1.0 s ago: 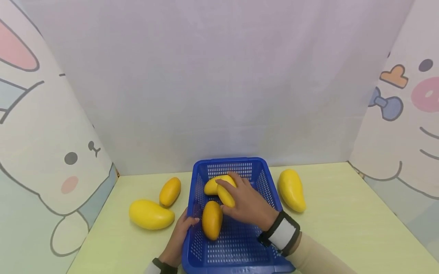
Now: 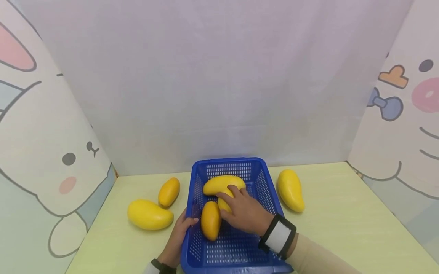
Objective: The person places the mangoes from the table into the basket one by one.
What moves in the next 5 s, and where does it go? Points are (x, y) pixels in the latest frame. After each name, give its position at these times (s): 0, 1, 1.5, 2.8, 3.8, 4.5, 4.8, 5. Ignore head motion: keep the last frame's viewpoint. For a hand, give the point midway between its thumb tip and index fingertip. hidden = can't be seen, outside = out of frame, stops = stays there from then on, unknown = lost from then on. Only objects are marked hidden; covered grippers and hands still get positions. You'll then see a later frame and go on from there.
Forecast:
large yellow mango: (232, 207) (238, 215) stops
right hand: (221, 201) (224, 211) (224, 213) (225, 213) (224, 212) (224, 211) stops

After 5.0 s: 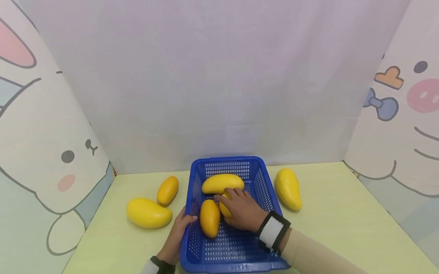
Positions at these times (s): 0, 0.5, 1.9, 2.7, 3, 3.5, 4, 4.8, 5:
right hand: (222, 207) (218, 202) (220, 188) (228, 180) unknown

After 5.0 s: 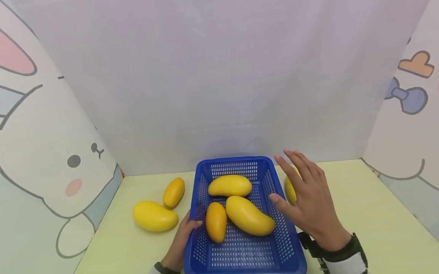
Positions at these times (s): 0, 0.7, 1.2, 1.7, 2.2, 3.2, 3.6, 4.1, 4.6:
right hand: (277, 177) (289, 172) (301, 165) (306, 161) (306, 158) (302, 163) (297, 169) (294, 172) (293, 174)

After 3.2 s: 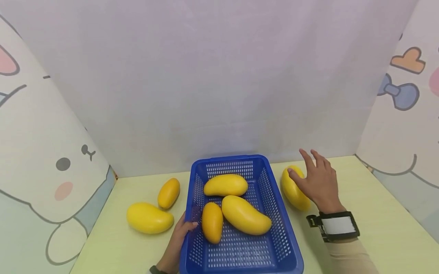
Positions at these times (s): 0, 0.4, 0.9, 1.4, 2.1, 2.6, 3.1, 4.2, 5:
large yellow mango: (296, 188) (296, 188) (296, 188) (294, 187) (293, 187) (294, 186) (296, 181) (302, 168) (302, 165)
right hand: (298, 161) (292, 167) (290, 170) (289, 172) (287, 174) (289, 174) (293, 169) (301, 156) (300, 154)

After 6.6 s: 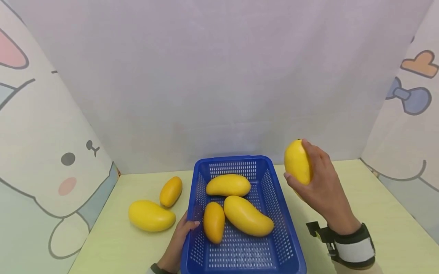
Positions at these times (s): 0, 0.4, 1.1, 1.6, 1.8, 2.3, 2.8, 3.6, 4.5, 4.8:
large yellow mango: (300, 167) (296, 168) (282, 173) (274, 177) (274, 177) (270, 180) (263, 184) (252, 192) (241, 199) (240, 202)
right hand: (298, 159) (294, 161) (280, 168) (272, 172) (271, 173) (267, 176) (260, 181) (246, 190) (236, 197) (233, 200)

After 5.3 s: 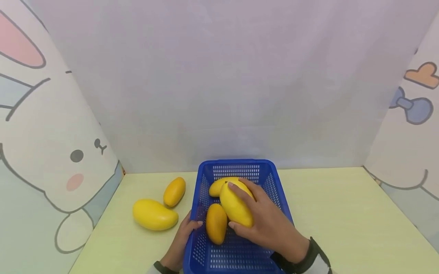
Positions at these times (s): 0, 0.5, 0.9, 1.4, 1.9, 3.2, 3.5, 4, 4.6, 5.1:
large yellow mango: (239, 205) (233, 212) (229, 216) (227, 223) (228, 234) (234, 251) (236, 251) (239, 255) stops
right hand: (233, 204) (226, 211) (223, 216) (220, 223) (219, 234) (222, 250) (224, 253) (225, 254) unknown

